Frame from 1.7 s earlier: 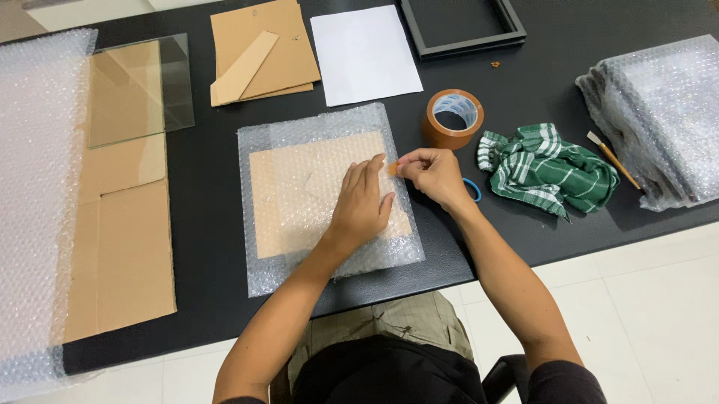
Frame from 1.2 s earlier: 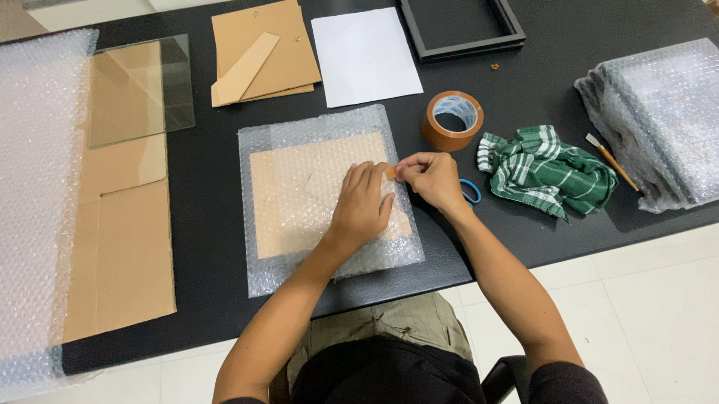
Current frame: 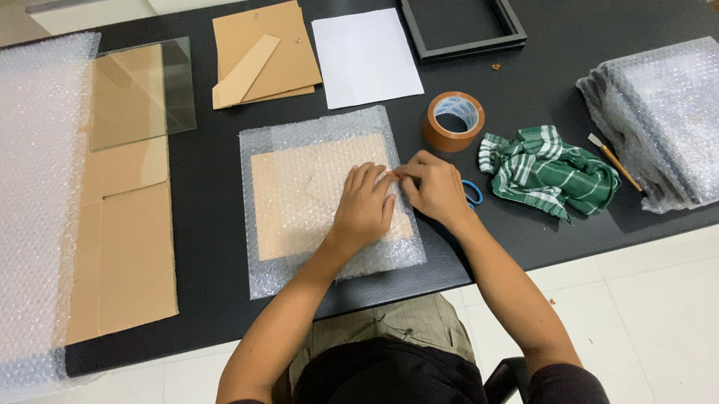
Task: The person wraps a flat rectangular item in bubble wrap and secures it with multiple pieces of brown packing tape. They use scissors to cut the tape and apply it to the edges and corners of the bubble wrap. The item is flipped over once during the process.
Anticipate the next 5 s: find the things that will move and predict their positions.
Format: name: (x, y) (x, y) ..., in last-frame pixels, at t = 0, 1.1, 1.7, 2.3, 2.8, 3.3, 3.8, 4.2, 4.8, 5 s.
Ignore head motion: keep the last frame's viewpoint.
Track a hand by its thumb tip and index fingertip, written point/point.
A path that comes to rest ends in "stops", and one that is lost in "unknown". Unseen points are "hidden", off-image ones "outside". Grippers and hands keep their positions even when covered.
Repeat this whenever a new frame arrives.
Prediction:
bubble-wrapped picture frame: (329, 200) (329, 200) (329, 200) (327, 193) (321, 181) (313, 200) (319, 193) (317, 197) (320, 190) (326, 187)
small piece of brown tape: (392, 175) hidden hidden (391, 179) (374, 152) (298, 144) (304, 134) (305, 136) (305, 127) (312, 124)
small piece of brown tape: hidden (424, 164) (440, 153) (389, 165) (377, 131) (306, 93) (391, 117) (390, 122) (386, 97) (396, 97)
left hand: (395, 195)/(394, 176) (411, 166)/(413, 155) (412, 143)/(413, 141) (254, 209)/(238, 199) (247, 206)/(241, 203) (314, 269)/(306, 269) (234, 169)/(234, 145) (225, 167)/(223, 146) (200, 135)/(220, 109) (198, 135)/(218, 115)
right hand: (405, 175)/(396, 170) (435, 168)/(427, 157) (452, 146)/(445, 143) (382, 194)/(394, 162) (367, 164)/(381, 125) (302, 117)/(306, 87) (398, 135)/(403, 116) (390, 139)/(399, 120) (394, 107)/(399, 93) (406, 107)/(407, 94)

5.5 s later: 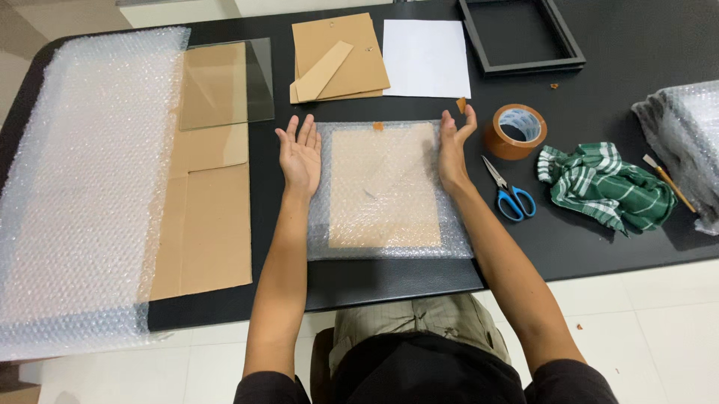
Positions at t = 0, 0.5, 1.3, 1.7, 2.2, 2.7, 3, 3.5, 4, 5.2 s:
bubble-wrapped picture frame: (384, 187) (380, 191) (378, 195) (368, 177) (373, 177) (375, 178) (374, 177) (373, 174) stops
small piece of brown tape: (377, 127) (373, 130) (377, 133) (428, 152) stops
small piece of brown tape: (462, 104) (462, 99) (408, 90) (452, 129) (418, 173) (387, 221) (385, 208) (386, 208) (382, 199) (387, 222)
left hand: (273, 130)/(293, 114) (266, 133)/(282, 105) (383, 268)/(394, 232) (294, 201)/(295, 175) (386, 249)/(378, 239) (391, 250)/(377, 237) (376, 234)/(373, 231) (382, 233)/(378, 236) (384, 228)/(380, 230) (377, 222)/(379, 225)
right hand: (453, 118)/(469, 106) (451, 124)/(475, 96) (401, 122)/(408, 87) (439, 168)/(457, 131) (421, 209)/(419, 175) (405, 233)/(392, 222) (402, 232)/(392, 208) (399, 233)/(391, 209) (398, 227)/(387, 197) (388, 220)/(388, 221)

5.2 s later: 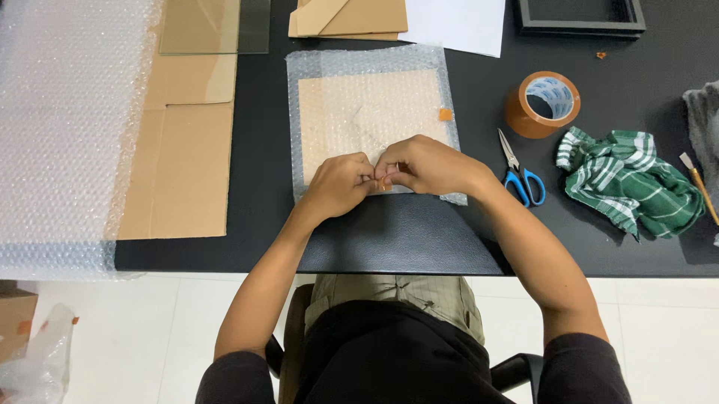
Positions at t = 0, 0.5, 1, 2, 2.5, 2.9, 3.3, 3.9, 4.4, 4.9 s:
bubble-wrapped picture frame: (373, 126) (373, 126) (373, 126) (372, 127) (373, 127) (374, 125) (373, 128) (376, 146) (372, 146) (380, 143)
small piece of brown tape: (445, 114) (444, 115) (446, 115) (449, 115) (448, 116) (449, 115) (446, 115) (440, 101) (417, 86) (316, 119)
small piece of brown tape: (383, 185) (382, 181) (383, 182) (386, 186) (383, 183) (386, 185) (382, 179) (419, 183) (430, 167) (407, 119)
left hand: (374, 183)/(376, 186) (377, 182)/(374, 185) (378, 187)/(370, 185) (380, 192)/(381, 188) (385, 190)/(374, 183) (380, 190)/(379, 181) (318, 139)/(313, 119) (338, 108)/(337, 99) (326, 98)/(324, 96) (390, 207)/(381, 196)
right hand: (385, 183)/(384, 184) (386, 184)/(390, 182) (390, 180)/(381, 165) (389, 177)/(400, 169) (393, 183)/(396, 184) (394, 189)/(392, 179) (443, 131)/(454, 125) (436, 129)/(451, 108) (441, 155)/(454, 161) (363, 77)/(365, 60)

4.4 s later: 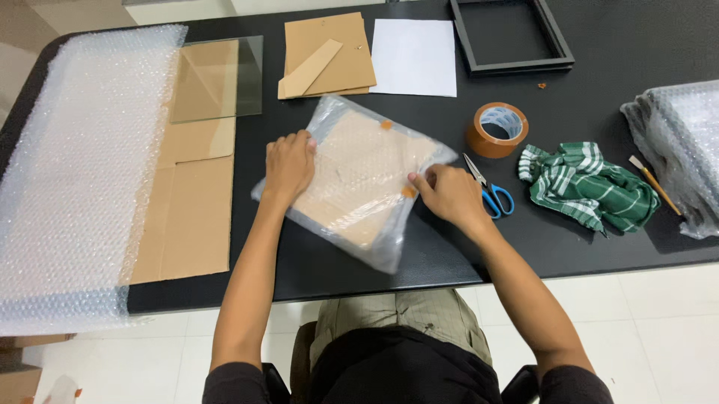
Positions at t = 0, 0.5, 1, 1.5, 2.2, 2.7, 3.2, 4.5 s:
bubble-wrapped picture frame: (355, 180) (363, 176) (363, 166) (368, 146) stops
roll of brown packing tape: (497, 130) (497, 130) (497, 130) (497, 130) (450, 111) (389, 109) (397, 116) (397, 124)
small piece of brown tape: (386, 125) (304, 161) (298, 165) (307, 144) stops
small piece of brown tape: (409, 192) (383, 153) (355, 111) (361, 93) stops
left hand: (311, 143)/(310, 141) (376, 229)/(367, 221) (366, 218)/(363, 184) (372, 195)/(368, 164) (422, 156)/(415, 122) (387, 139)/(379, 102) (395, 146)/(393, 117) (391, 156)/(388, 110)
right hand: (413, 178)/(427, 183) (341, 123)/(343, 110) (380, 171)/(399, 140) (384, 154)/(404, 120) (454, 129)/(455, 114) (397, 131)/(400, 111) (406, 142)/(412, 123) (406, 152)/(419, 114)

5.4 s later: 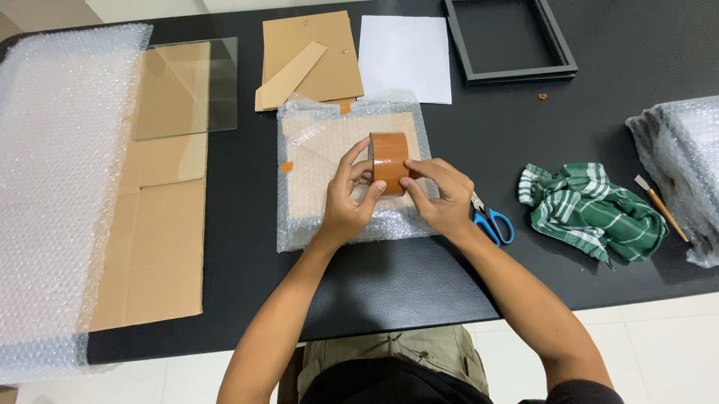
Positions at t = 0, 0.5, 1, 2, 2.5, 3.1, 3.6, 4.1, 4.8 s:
roll of brown packing tape: (389, 163) (377, 172) (390, 170) (382, 157) (386, 158) (385, 157) stops
left hand: (383, 183)/(366, 137) (351, 161)/(340, 133) (383, 187)/(375, 140) (366, 170)/(348, 131) (379, 182)/(366, 136) (381, 184)/(368, 143) (383, 184)/(365, 142) (385, 185)/(365, 143) (382, 184)/(359, 143)
right hand: (402, 174)/(404, 159) (393, 190)/(404, 141) (413, 165)/(413, 133) (400, 179)/(403, 142) (402, 175)/(404, 149) (405, 174)/(407, 160) (407, 176)/(408, 170) (410, 175)/(408, 160) (402, 173)/(401, 162)

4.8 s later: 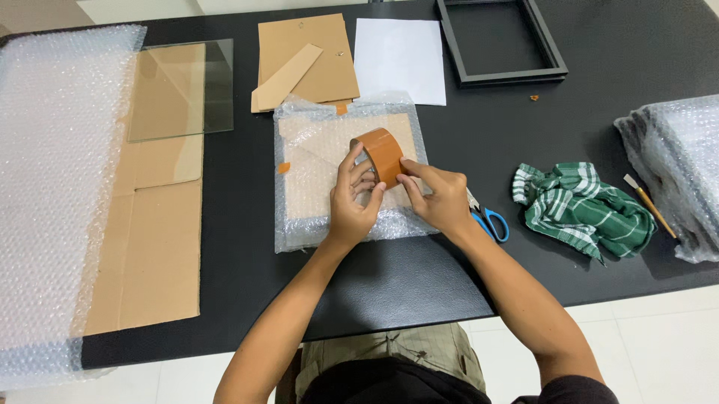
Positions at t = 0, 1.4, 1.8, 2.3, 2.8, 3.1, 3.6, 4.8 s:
roll of brown packing tape: (379, 158) (409, 162) (412, 163) (410, 167) (477, 174) (471, 177) (463, 182) (467, 190)
blue-handled scissors: (483, 217) (483, 217) (483, 217) (483, 217) (483, 217) (483, 217) (483, 217) (536, 190)
left hand: (380, 185)/(357, 144) (408, 162)/(407, 154) (412, 160)/(403, 154) (409, 162)/(412, 155) (482, 147)/(479, 148) (476, 147)/(472, 150) (459, 152)/(464, 155) (468, 183)/(469, 166)
right hand: (400, 173)/(399, 162) (421, 161)/(425, 165) (410, 167)/(419, 153) (419, 159)/(419, 163) (495, 150)/(493, 152) (492, 149)/(487, 152) (481, 152)/(483, 140) (544, 209)/(546, 179)

